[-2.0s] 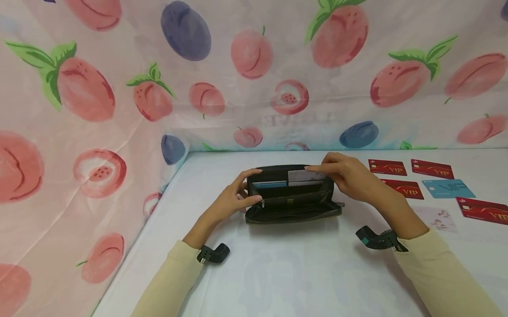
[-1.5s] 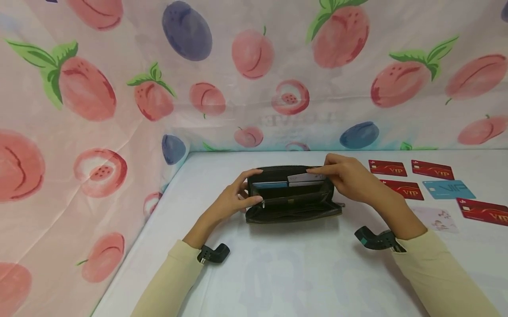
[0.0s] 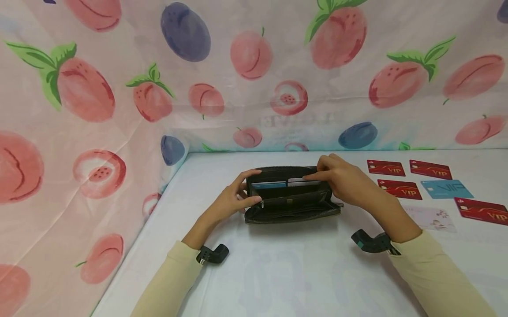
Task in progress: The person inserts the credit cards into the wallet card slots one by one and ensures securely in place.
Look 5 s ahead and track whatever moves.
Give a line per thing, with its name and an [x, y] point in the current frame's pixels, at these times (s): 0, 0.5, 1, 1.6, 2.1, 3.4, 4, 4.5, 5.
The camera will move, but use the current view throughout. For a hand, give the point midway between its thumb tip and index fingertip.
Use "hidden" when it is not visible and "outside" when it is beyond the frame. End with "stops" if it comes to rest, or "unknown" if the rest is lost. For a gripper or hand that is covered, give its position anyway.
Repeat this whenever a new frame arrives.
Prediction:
right hand: [317, 179] [316, 180] [331, 171] [402, 190] [443, 211] [440, 218] stops

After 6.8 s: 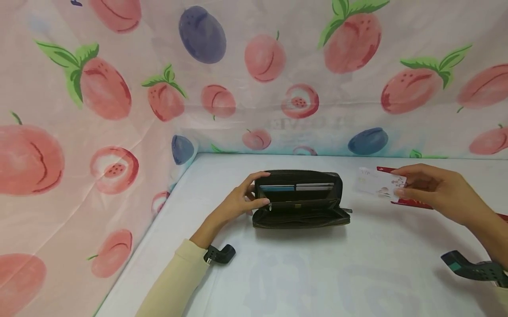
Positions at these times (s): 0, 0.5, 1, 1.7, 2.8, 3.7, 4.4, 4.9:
pale pink floral card: [380, 185] [358, 176] [336, 170] [312, 167] [290, 173] [282, 175] [278, 177] [277, 178]
right hand: [394, 183] [374, 175] [351, 169] [325, 165] [303, 168] [295, 171] [292, 174] [291, 177]

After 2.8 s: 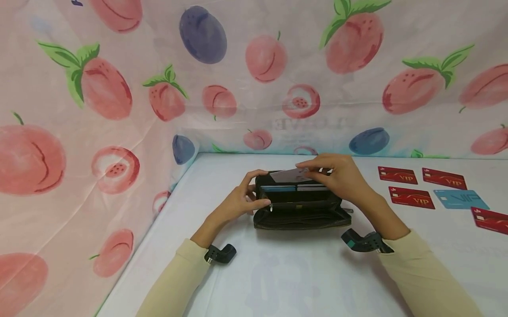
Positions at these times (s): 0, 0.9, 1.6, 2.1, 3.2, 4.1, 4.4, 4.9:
pale pink floral card: [291, 175] [282, 177] [279, 178] stops
right hand: [304, 170] [296, 173] [293, 176] [292, 179] [292, 182] [292, 183] [292, 183] [297, 175]

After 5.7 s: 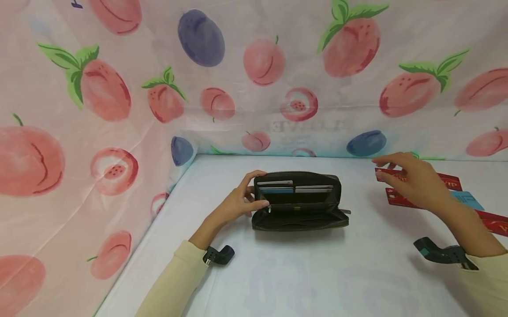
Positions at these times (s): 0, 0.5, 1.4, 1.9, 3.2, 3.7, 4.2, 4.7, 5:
right hand: [374, 171] [413, 191] [415, 202] [415, 200] [416, 195] [418, 196] [424, 196] [423, 190] [419, 182]

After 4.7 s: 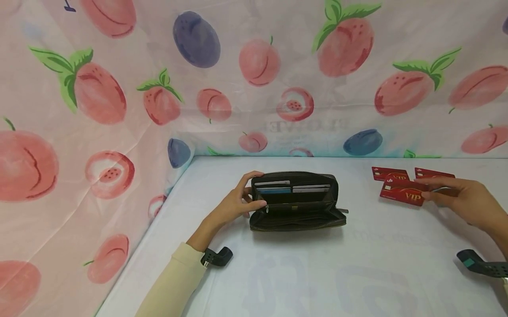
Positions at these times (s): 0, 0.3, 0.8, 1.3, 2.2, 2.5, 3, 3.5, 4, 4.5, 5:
red VIP card: [402, 192] [398, 186] [376, 170] [350, 163] [323, 169] [319, 173] [312, 176] [309, 178] stops
right hand: [419, 188] [415, 180] [396, 165] [370, 158] [342, 165] [335, 170] [326, 173] [324, 173] [323, 174] [325, 177] [325, 179]

